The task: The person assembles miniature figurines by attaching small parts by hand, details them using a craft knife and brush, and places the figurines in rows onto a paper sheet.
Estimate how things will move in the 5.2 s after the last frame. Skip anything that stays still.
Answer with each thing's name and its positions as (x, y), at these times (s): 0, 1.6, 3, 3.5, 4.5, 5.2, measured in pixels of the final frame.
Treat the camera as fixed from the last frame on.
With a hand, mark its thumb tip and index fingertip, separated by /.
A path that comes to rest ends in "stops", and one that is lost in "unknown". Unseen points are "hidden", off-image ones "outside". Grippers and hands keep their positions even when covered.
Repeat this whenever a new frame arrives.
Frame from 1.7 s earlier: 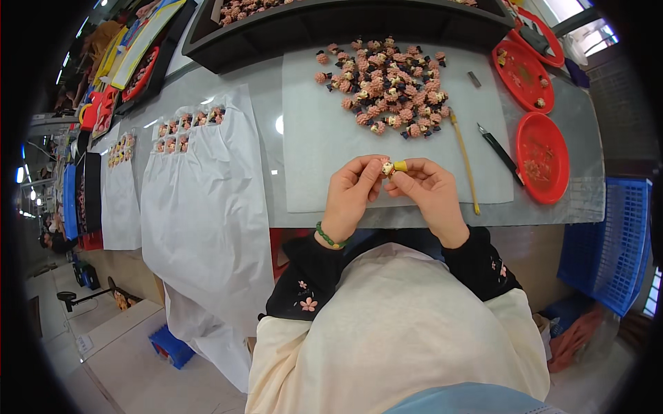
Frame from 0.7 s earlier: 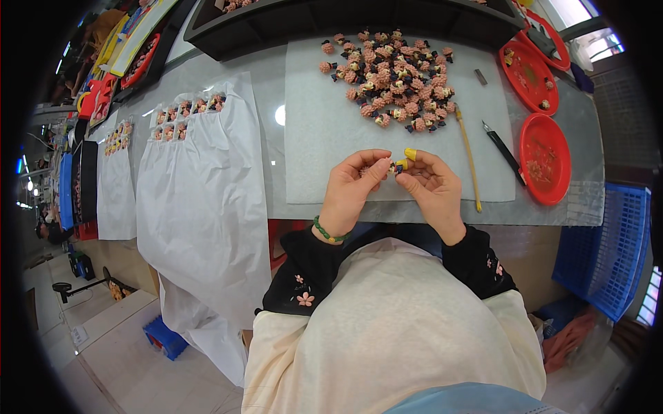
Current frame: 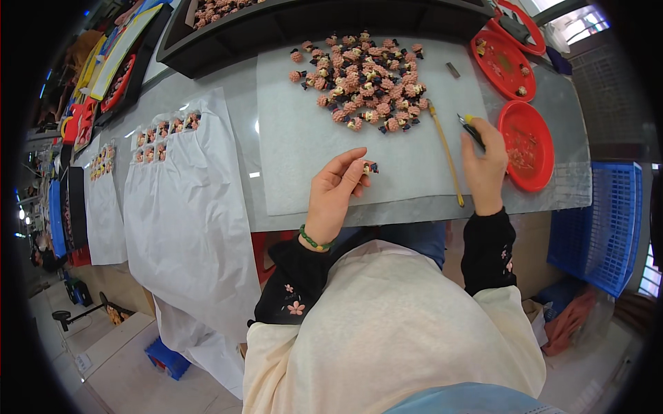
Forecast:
black craft knife: (476, 136) hidden (426, 179) stops

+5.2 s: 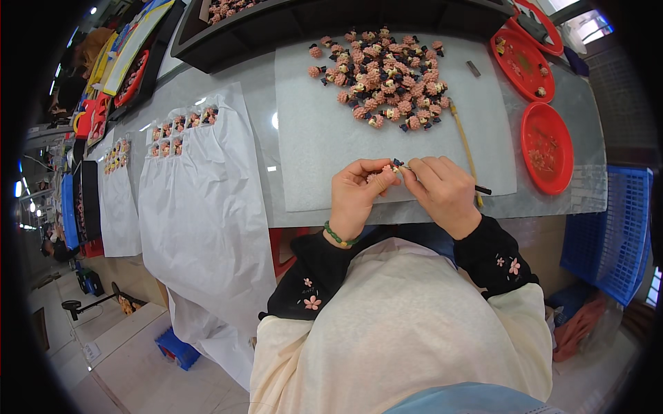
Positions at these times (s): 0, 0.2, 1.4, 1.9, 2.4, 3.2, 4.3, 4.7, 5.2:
pink-haired miniature figurine: (394, 167) (394, 167) (393, 166) (391, 165) (390, 165) (405, 168) (266, 124) hidden hidden
black craft knife: (445, 179) (447, 178) hidden (446, 178) (439, 187) (496, 151) stops

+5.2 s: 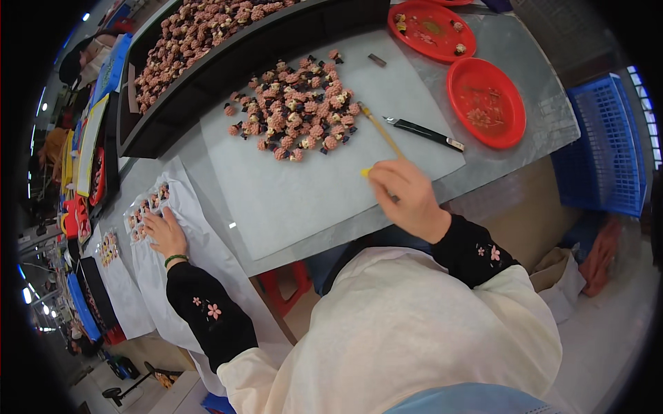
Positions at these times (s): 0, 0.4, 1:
black craft knife: (425, 132) (423, 115) (413, 108)
thin bamboo-handled brush: (390, 142) (390, 142) (409, 131)
left hand: (167, 209)/(147, 213) (333, 212)/(330, 177) (369, 214)/(363, 186)
right hand: (378, 185)/(374, 174) (431, 133)/(429, 118) (408, 138)/(402, 127)

